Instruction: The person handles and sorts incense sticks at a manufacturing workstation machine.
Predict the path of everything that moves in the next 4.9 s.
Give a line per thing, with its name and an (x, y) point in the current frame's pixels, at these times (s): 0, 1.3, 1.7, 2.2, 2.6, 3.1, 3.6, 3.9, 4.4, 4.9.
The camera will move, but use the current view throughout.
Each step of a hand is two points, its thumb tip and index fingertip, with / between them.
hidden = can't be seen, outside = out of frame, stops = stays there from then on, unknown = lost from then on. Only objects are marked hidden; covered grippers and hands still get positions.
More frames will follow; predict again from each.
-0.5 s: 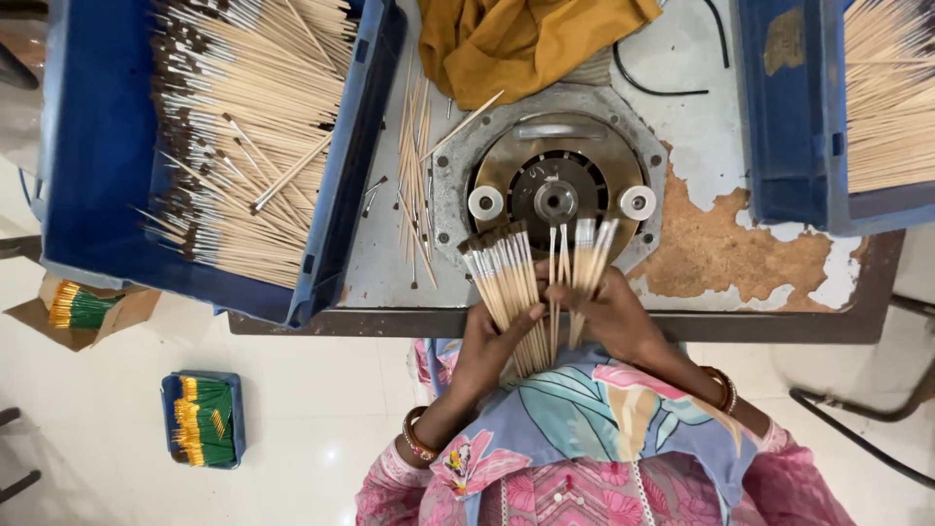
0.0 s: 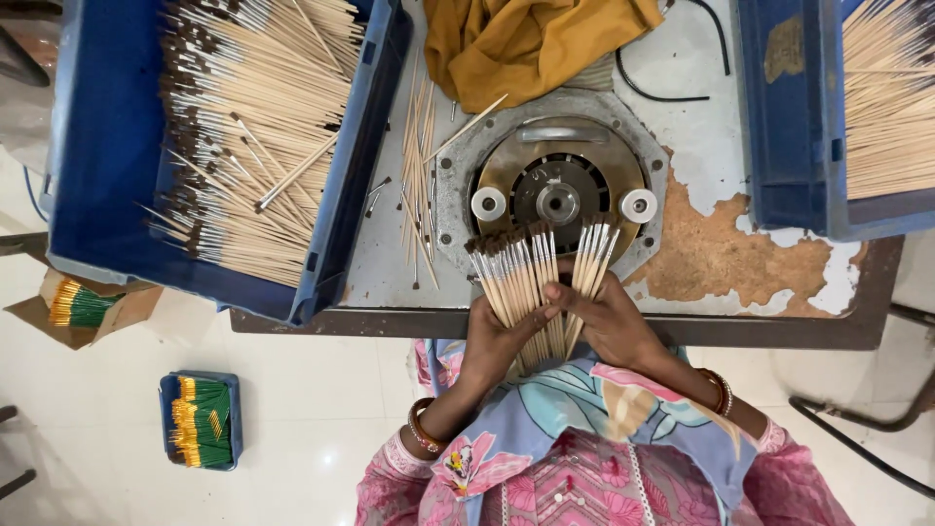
bunch of thin wooden brush sticks: (522, 295) (522, 288) (526, 290) (520, 288) (525, 292) (518, 303) (538, 322) (551, 341) (558, 337) (554, 317)
bunch of thin wooden brush sticks: (587, 278) (586, 278) (590, 281) (595, 289) (594, 291) (663, 273) (675, 259) (671, 278) (672, 274) (629, 297)
left hand: (550, 311)/(547, 291) (549, 303)/(544, 275) (563, 327)/(549, 290) (548, 323)/(542, 287) (554, 329)/(547, 294) (546, 331)/(546, 301) (578, 347)/(584, 326) (591, 366)/(598, 346) (598, 366)/(604, 349) (574, 340)/(571, 311)
right hand: (552, 290)/(536, 284) (554, 285)/(551, 276) (556, 290)/(553, 273) (564, 302)/(560, 280) (563, 305)/(554, 290) (640, 279)/(624, 268) (625, 278)/(614, 266) (631, 295)/(621, 285) (630, 293)/(625, 282) (607, 296)/(583, 284)

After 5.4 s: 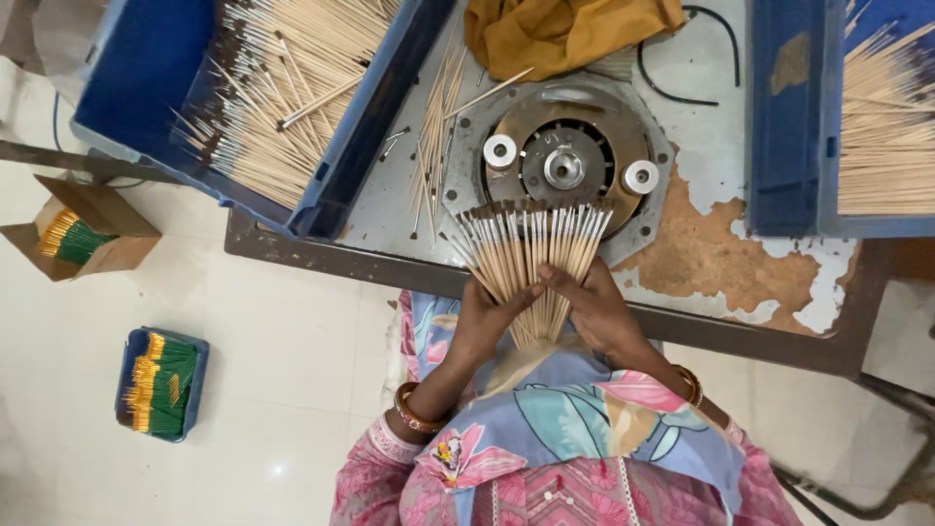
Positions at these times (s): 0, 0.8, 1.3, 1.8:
bunch of thin wooden brush sticks: (513, 269) (521, 260) (525, 255) (521, 247)
bunch of thin wooden brush sticks: (570, 264) (571, 259) (584, 256) (578, 247)
left hand: (537, 290)/(531, 269) (532, 295)/(538, 272) (552, 282)/(552, 251) (537, 282)/(546, 264)
right hand: (544, 271)/(541, 267) (538, 273)/(539, 255) (562, 257)/(562, 238) (550, 265)/(554, 247)

